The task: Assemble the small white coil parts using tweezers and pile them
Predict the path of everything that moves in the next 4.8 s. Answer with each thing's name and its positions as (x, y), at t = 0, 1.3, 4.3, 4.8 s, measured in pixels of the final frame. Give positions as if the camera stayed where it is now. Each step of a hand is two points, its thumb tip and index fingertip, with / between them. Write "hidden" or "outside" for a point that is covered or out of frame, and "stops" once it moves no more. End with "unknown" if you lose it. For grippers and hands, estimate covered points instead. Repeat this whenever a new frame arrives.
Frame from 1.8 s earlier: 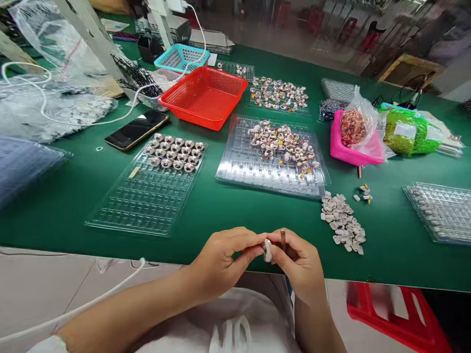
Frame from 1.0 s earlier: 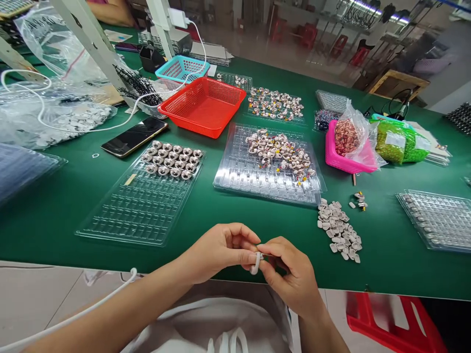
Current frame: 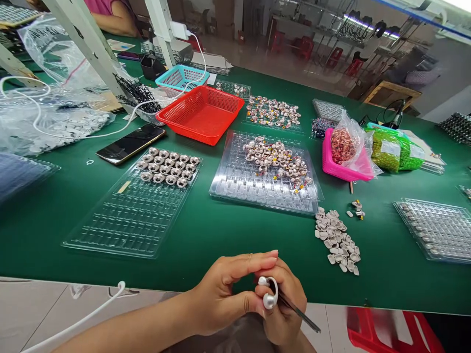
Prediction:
white curved earbud part: (270, 292) (251, 270) (137, 174) (134, 174)
left hand: (269, 313)/(278, 265) (256, 259)/(244, 266) (122, 178)/(139, 177) (186, 190)/(196, 181)
right hand: (264, 291)/(255, 284) (258, 273)/(250, 253) unknown

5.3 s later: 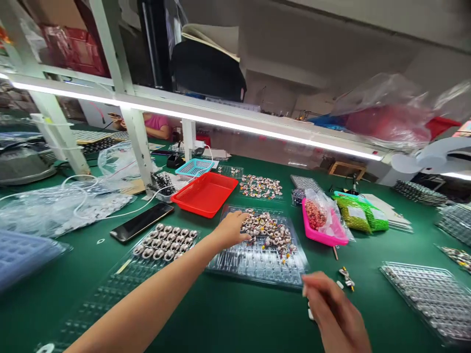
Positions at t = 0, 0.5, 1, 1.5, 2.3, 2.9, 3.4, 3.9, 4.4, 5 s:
metal tweezers: hidden hidden hidden hidden (279, 308) (283, 327) (288, 333) (290, 315) (292, 297) hidden
bunch of white earbud parts: (257, 226) (254, 221) (258, 222) (259, 219) (250, 299) (251, 293) stops
white earbud part with yellow tab: hidden hidden hidden hidden hidden hidden hidden (277, 311) (272, 308) (240, 325)
left hand: (250, 237)/(249, 215) (246, 236)/(249, 213) (254, 231)/(260, 219) (257, 224)/(260, 214) (233, 316)/(247, 288) (227, 319)/(238, 302) (232, 319)/(240, 309) (235, 323)/(244, 312) (243, 327)/(251, 300) (236, 325)/(243, 327)
right hand: (305, 275)/(297, 270) (258, 240)/(265, 213) (257, 235)/(256, 220) (260, 228)/(257, 220) (268, 311)/(267, 286) (288, 335)/(281, 324) (295, 331)/(282, 316) (286, 322)/(273, 314) (277, 305)/(276, 310) (245, 347)/(236, 321)

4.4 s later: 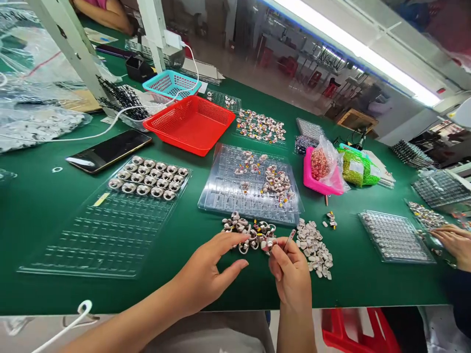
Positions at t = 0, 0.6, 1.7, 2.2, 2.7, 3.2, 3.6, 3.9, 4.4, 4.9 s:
metal tweezers: (290, 238) hidden (265, 255) (262, 262) (263, 274) (267, 279) (274, 284) (276, 289) (275, 293) (268, 299)
white earbud part with yellow tab: (269, 245) (241, 259) (248, 263) (246, 265) (247, 265) (251, 265) (250, 265) (252, 264) (251, 269) (245, 273)
left hand: (243, 260)/(252, 240) (237, 261)/(243, 260) (249, 265)/(251, 256) (248, 268)/(249, 266) (253, 268)/(257, 262) (252, 269)/(255, 263) (251, 268)/(253, 264) (253, 268)/(255, 266) (252, 272)/(255, 269) (250, 277)/(247, 269)
right hand: (276, 245)/(272, 246) (246, 274)/(238, 259) (255, 262)/(251, 264) (254, 264)/(251, 267) (252, 268)/(248, 266) (252, 270)/(250, 266) (251, 270)/(248, 265) (255, 272)/(253, 266) (255, 274)/(251, 271) (251, 279)/(246, 278)

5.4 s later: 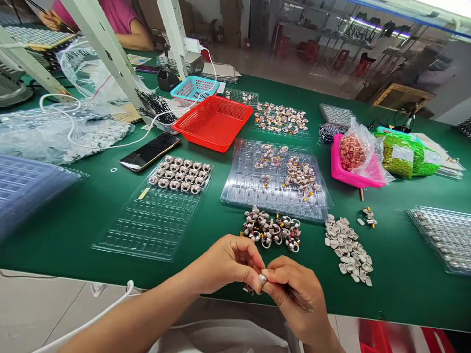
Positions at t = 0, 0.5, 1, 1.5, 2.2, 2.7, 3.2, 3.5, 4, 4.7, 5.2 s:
metal tweezers: (296, 297) (295, 286) (273, 304) (289, 280) (289, 279) (289, 273) (287, 280) (286, 277) (279, 269) (279, 262) (281, 253)
white earbud part with yellow tab: (261, 280) (267, 275) (260, 280) (264, 264) (265, 262) (263, 266) (261, 266) (258, 262) (258, 264) (265, 261) (267, 255)
left hand: (268, 289)/(259, 270) (272, 273)/(271, 272) (272, 287)/(267, 282) (268, 263)/(274, 260) (280, 263)/(269, 261) (273, 266)/(266, 264) (275, 267)/(264, 260) (269, 266)/(261, 257) (268, 270)/(263, 262) (271, 268)/(262, 255) (264, 263)/(266, 254)
right hand: (266, 283)/(264, 287) (280, 275)/(270, 267) (279, 276)/(260, 270) (276, 270)/(269, 270) (275, 270)/(272, 267) (275, 268)/(273, 273) (272, 273)/(266, 273) (268, 270)/(260, 270) (266, 271)/(259, 276) (268, 267)/(268, 271) (267, 259)/(269, 262)

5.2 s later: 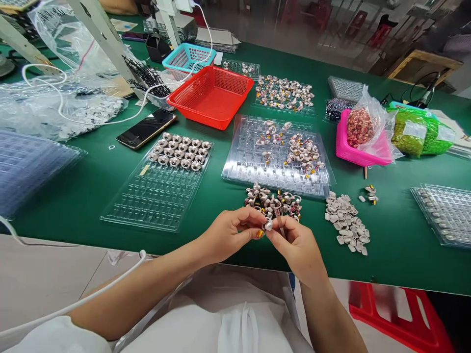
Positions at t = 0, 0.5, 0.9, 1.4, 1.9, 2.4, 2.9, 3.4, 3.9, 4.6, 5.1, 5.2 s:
metal tweezers: (280, 225) (275, 221) (276, 225) (278, 229) (279, 233) (276, 238) (276, 225) (278, 230) (268, 241) (260, 254) (263, 261) (267, 259)
white earbud part with yellow tab: (266, 227) (263, 227) (262, 228) (263, 228) (261, 221) (261, 224) (262, 227) (258, 224) (261, 227) (260, 232) (261, 238) (261, 237)
left hand: (263, 233)/(266, 226) (255, 232)/(265, 233) (257, 233)/(267, 233) (261, 234)/(266, 236) (266, 229)/(261, 226) (269, 232)/(261, 226) (265, 235)/(265, 233) (263, 231)/(260, 228) (265, 235)/(260, 231) (259, 227)/(261, 225) (263, 242)/(263, 239) (266, 240)/(264, 236)
right hand: (267, 229)/(268, 233) (265, 227)/(264, 234) (264, 228)/(265, 236) (263, 228)/(268, 236) (268, 229)/(260, 230) (271, 236)/(262, 233) (265, 229)/(266, 234) (265, 230)/(260, 235) (270, 238)/(260, 238) (269, 246)/(255, 237) (272, 249)/(255, 244) (276, 249)/(262, 240)

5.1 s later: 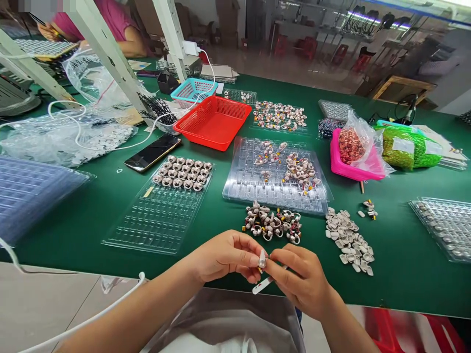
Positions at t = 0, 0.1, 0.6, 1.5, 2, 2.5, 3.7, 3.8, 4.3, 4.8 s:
metal tweezers: (264, 284) (268, 283) (307, 268) (306, 279) (305, 277) (301, 257) (288, 249) (289, 248) (283, 251) (287, 245)
white earbud part with yellow tab: (262, 260) (262, 259) (258, 245) (261, 247) (259, 247) (261, 251) (265, 258) (264, 260) (262, 262) (265, 258)
left hand: (264, 264)/(264, 261) (267, 261)/(265, 257) (267, 245)/(265, 242) (263, 247)/(266, 245) (262, 247)/(265, 245) (265, 251)/(268, 250) (264, 255)/(276, 249) (262, 256)/(277, 251) (261, 259)/(275, 256) (262, 257)/(275, 249)
right hand: (274, 271)/(256, 266) (277, 271)/(263, 262) (298, 264)/(286, 254) (284, 273)/(289, 262) (282, 271)/(284, 261) (285, 256)/(276, 252) (263, 254)/(272, 256) (262, 256)/(272, 257) stops

